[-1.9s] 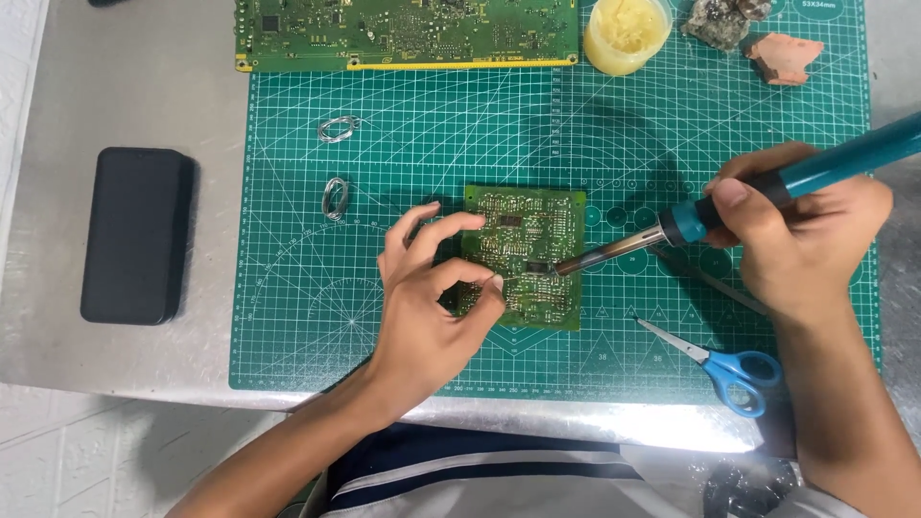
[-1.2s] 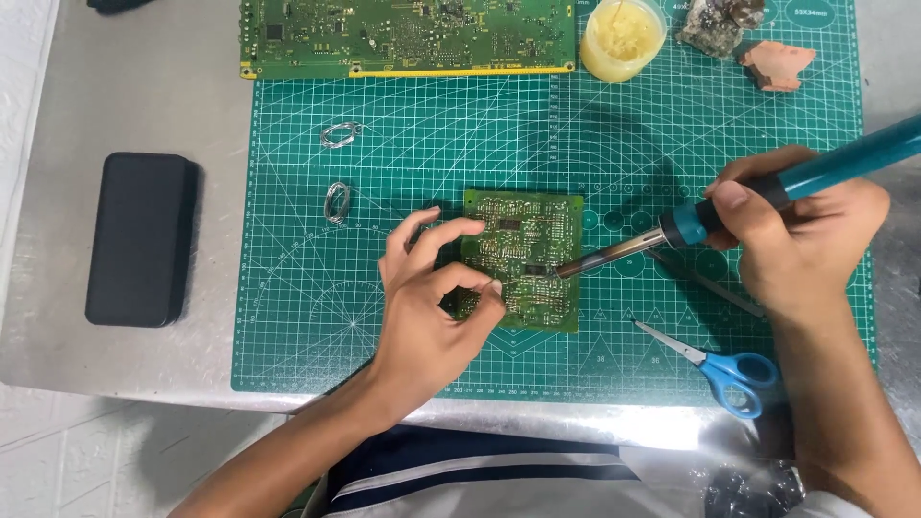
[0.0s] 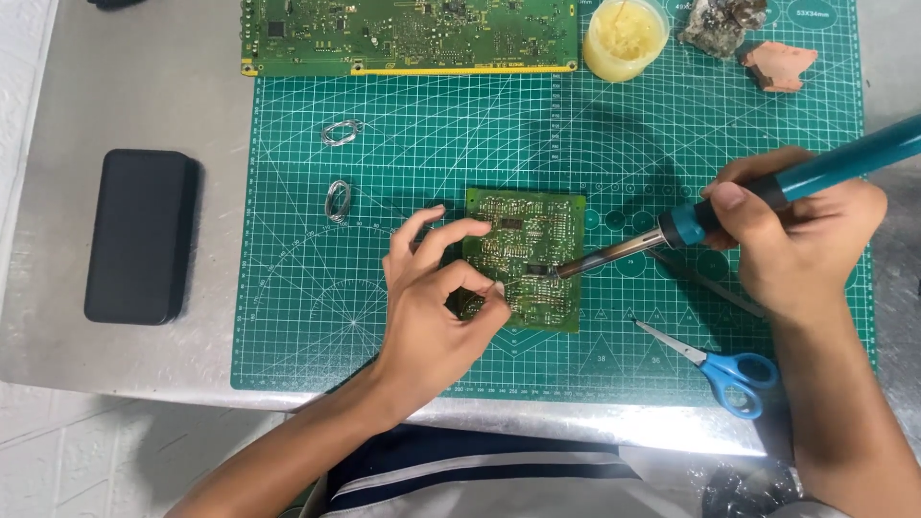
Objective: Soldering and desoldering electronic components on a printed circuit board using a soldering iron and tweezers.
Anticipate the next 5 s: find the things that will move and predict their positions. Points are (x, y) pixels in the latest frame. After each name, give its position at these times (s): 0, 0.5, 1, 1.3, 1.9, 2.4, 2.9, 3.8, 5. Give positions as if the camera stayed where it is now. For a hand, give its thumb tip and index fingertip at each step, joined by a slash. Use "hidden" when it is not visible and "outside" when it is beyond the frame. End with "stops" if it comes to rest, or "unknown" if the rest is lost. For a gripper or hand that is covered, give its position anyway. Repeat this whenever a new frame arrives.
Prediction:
teal soldering iron: (707, 217) (706, 217) (707, 218) (709, 217) (712, 218) (716, 217) (717, 217) outside (906, 61)
left hand: (500, 294)/(490, 307) (500, 294)/(493, 305) (501, 293)/(494, 304) (502, 293)/(494, 304) (500, 294)/(495, 303) (502, 294)/(495, 305) (503, 294)/(495, 305) (509, 299)/(506, 294) (505, 302)/(495, 296)
right hand: (722, 179)/(716, 213) (722, 178)/(717, 203) (720, 179)/(714, 201) (723, 178)/(714, 196) (726, 176)/(719, 193) (734, 176)/(722, 197) (732, 177)/(723, 195) outside (558, 352)/(545, 215)

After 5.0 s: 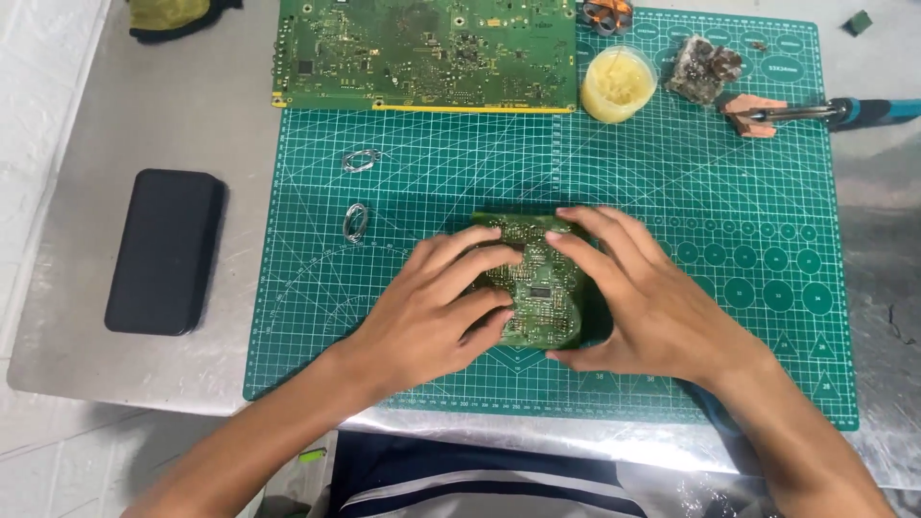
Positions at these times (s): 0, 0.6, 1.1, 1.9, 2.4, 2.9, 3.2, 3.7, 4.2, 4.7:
blue-handled scissors: hidden hidden hidden (698, 386) (709, 385) (571, 397) (547, 386) (546, 378) stops
left hand: (510, 314)/(501, 308) (508, 302)/(500, 306) (498, 303)/(480, 304) (477, 296)/(458, 314) (490, 290)/(478, 311) (492, 288)/(479, 308) (496, 288)/(482, 306) (494, 288)/(478, 307) stops
right hand: (557, 363)/(547, 235) (547, 349)/(561, 277) (548, 347)/(556, 278) (706, 416)/(705, 364) (732, 459)/(724, 377) (569, 430)/(557, 395) (544, 422)/(537, 393) (541, 413)/(536, 386) stops

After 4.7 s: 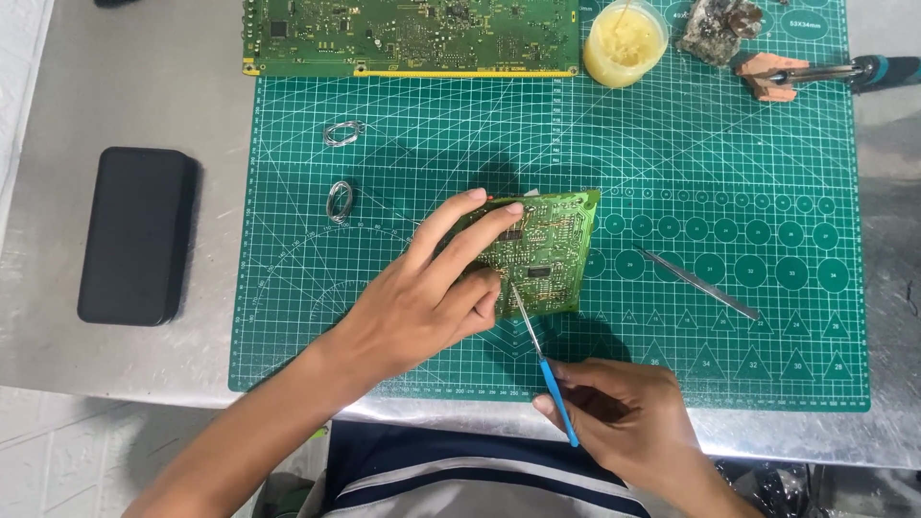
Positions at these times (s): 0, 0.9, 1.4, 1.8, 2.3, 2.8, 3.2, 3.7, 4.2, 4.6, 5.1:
teal soldering iron: (892, 72) (892, 72) (892, 72) (892, 72) (892, 72) (892, 72) outside (907, 88) (748, 216) (682, 224) (666, 222)
small green circuit board: (528, 253) (506, 249) (507, 248) (513, 264) (511, 265) (511, 265) (511, 265) (511, 265) (516, 258) stops
blue-handled scissors: (545, 366) (623, 400) (680, 348) stops
metal tweezers: (702, 285) (702, 285) (702, 285) (699, 267) (709, 279) stops
left hand: (491, 272)/(470, 296) (469, 274)/(463, 278) (456, 298)/(460, 275) (465, 327)/(479, 277) (410, 243)/(366, 265) (288, 244)/(297, 213) (375, 238)/(391, 217) (387, 259)/(401, 252) (486, 276)/(479, 286) (480, 269)/(471, 285) (482, 266)/(471, 283)
right hand: (538, 405)/(536, 372) (640, 451)/(628, 377) (722, 398)/(717, 351) (725, 290)/(719, 263) (729, 316)/(734, 274) outside/(911, 105) outside/(919, 71) outside/(866, 96) (829, 180)/(771, 208) (785, 204)/(743, 225) (763, 208)/(726, 230)

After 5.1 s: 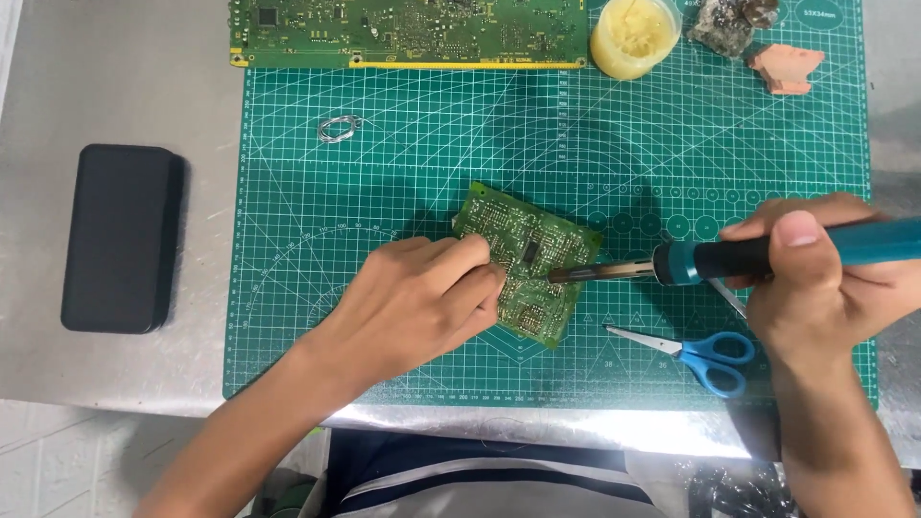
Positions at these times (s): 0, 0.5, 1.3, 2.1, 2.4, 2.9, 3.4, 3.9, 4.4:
teal soldering iron: (714, 260) (705, 264) (776, 262) (726, 279) (664, 282) (622, 289) (648, 297) (649, 281) (647, 281)
small green circuit board: (520, 263) (519, 264) (455, 251) (481, 260) (490, 264) (491, 263) (488, 268) (501, 285) (503, 286)
left hand: (486, 275)/(474, 293) (486, 273)/(477, 294) (441, 273)/(446, 243) (461, 277)/(455, 285) (470, 277)/(458, 290) (469, 277)/(452, 299) (467, 283)/(462, 295) (493, 297)/(479, 309) (496, 296)/(490, 307)
right hand: (785, 217)/(742, 237) (787, 221)/(745, 242) (871, 207)/(802, 235) (821, 217)/(766, 239) (774, 238)/(735, 251) (753, 250)/(725, 253) (796, 251)/(758, 264) (788, 227)/(759, 250) (770, 230)/(742, 250)

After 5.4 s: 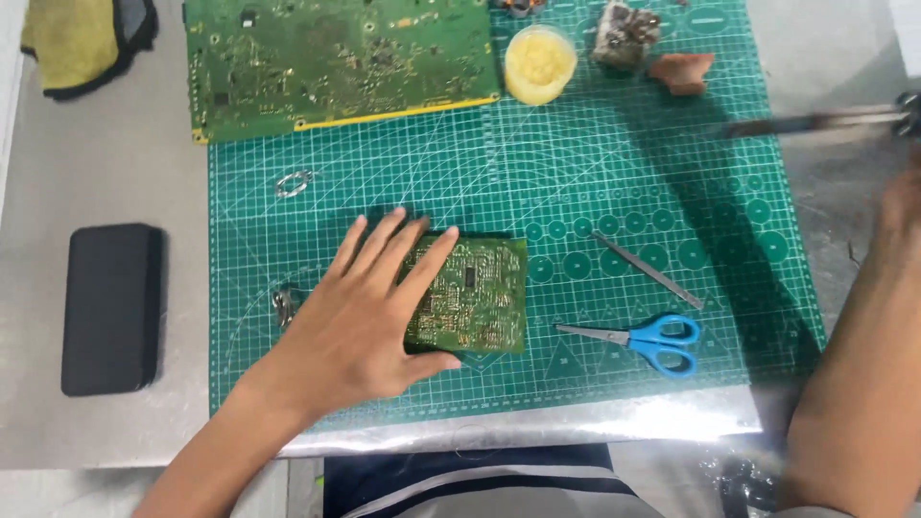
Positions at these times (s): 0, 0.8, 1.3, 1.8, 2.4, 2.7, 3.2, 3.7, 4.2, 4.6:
teal soldering iron: hidden hidden (688, 195) (651, 212) (632, 217) (635, 218) (637, 219) (629, 221) stops
metal tweezers: (648, 269) (543, 160) (402, 252) (419, 251) (420, 253) (418, 252) (421, 251) (422, 254) stops
left hand: (468, 368)/(454, 232) (513, 234)/(528, 174) (437, 278)/(429, 268) (451, 273)/(435, 272) (447, 273)/(432, 276) (445, 270)/(432, 271) (447, 273)/(430, 274) stops

